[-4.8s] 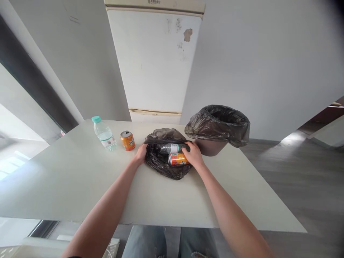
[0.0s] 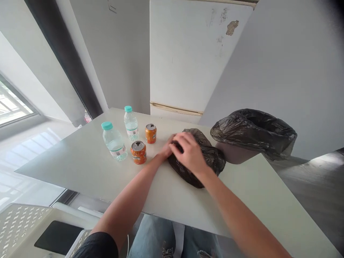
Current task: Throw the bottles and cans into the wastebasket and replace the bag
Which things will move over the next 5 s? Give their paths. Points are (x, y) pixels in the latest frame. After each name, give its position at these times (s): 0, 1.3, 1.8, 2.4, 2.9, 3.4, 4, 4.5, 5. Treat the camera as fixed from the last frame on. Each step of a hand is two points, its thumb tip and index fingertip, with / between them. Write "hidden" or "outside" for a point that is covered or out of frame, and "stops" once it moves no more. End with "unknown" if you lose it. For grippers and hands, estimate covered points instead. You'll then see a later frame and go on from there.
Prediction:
black plastic bag: hidden (183, 161) (185, 157) (187, 158) (185, 160) (187, 160) (186, 159) (189, 157) (185, 159)
right hand: (170, 147)/(170, 140) (215, 146)/(210, 145) (210, 147)/(206, 144) (212, 153)/(213, 139) (204, 152)/(202, 154) (197, 152)/(200, 143) (192, 153)/(192, 144) (181, 181)/(171, 168) (211, 159)/(203, 162)

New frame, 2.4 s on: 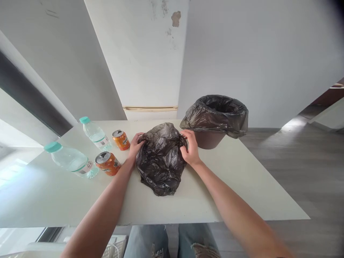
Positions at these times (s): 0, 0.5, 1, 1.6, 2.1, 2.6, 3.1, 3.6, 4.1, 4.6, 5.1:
black plastic bag: (161, 158) (162, 159) (166, 159) (165, 157) (165, 155) (161, 159) (163, 158) (158, 168) (169, 164) (165, 158) (165, 158)
left hand: (148, 141)/(146, 135) (140, 140)/(144, 134) (147, 147)/(153, 142) (157, 149)/(157, 141) (150, 147)/(155, 141) (149, 141)/(151, 139) (164, 188)/(162, 172) (130, 174)/(134, 176) (149, 169)/(153, 157) (156, 161)/(155, 151) (157, 160)/(155, 149)
right hand: (183, 146)/(180, 133) (179, 147)/(179, 149) (173, 148)/(176, 139) (169, 150)/(169, 142) (156, 182)/(146, 171) (185, 153)/(179, 157) (193, 156)/(182, 154) (184, 146)/(182, 152) (187, 150)/(183, 151) (181, 146)/(173, 141) (171, 151)/(171, 142)

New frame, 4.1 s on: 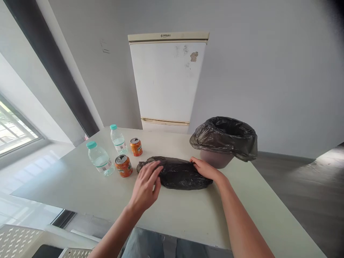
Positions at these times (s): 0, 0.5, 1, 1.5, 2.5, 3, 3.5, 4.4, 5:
black plastic bag: (175, 174) (172, 168) (172, 168) (173, 168) (168, 175) (185, 184) (182, 204) (176, 177) (177, 176)
left hand: (158, 175)/(162, 164) (164, 170)/(164, 160) (165, 169)/(164, 159) (164, 169)/(164, 159) (188, 190)/(195, 177) (176, 177)/(180, 168) (175, 179)/(182, 173) (166, 169)/(172, 171) (166, 176)/(169, 178)
right hand: (194, 165)/(190, 165) (189, 159)/(182, 154) (179, 163)/(179, 154) (184, 162)/(187, 154) (191, 191)/(187, 178) (207, 209)/(203, 193) (199, 254)/(190, 245) (182, 167)/(178, 163) (188, 184)/(185, 183)

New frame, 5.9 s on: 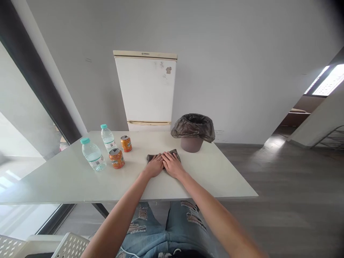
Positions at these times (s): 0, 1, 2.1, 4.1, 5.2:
left hand: (163, 163)/(166, 156) (163, 162)/(163, 154) (150, 156)/(152, 153) (160, 158)/(160, 150) (151, 151)/(154, 155)
right hand: (163, 161)/(161, 155) (169, 160)/(169, 154) (163, 169)/(163, 168) (173, 154)/(173, 157) (159, 161)/(159, 152)

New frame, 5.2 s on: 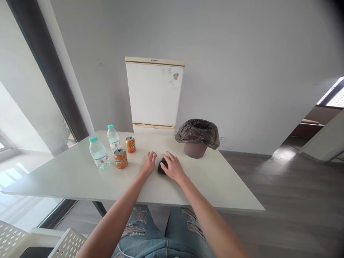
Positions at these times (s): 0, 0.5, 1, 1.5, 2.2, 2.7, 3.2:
black plastic bag: (163, 166) (180, 169) (228, 181) stops
wastebasket with black liner: (197, 138) (197, 138) (197, 138) (195, 137) (165, 150) (158, 146) (158, 146)
clear bottle with teal cap: (99, 153) (99, 153) (99, 153) (99, 153) (99, 153) (99, 153) (99, 130)
left hand: (154, 154)/(157, 158) (157, 156)/(159, 161) (158, 157)/(159, 162) (164, 163)/(154, 168) (167, 182)/(157, 179) unknown
right hand: (162, 164)/(163, 156) (178, 169)/(176, 163) (227, 178)/(229, 171) (208, 139)/(208, 131) (166, 148)/(165, 145) (91, 145)/(90, 136) (103, 122)/(100, 112)

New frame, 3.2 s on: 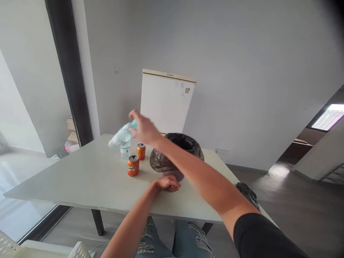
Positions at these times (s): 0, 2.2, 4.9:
clear bottle with teal cap: (122, 135) hidden (190, 150)
clear bottle with teal cap: (125, 149) (145, 116) (181, 146)
right hand: (132, 128)/(130, 119) (156, 105)/(156, 100) (149, 149)/(149, 150)

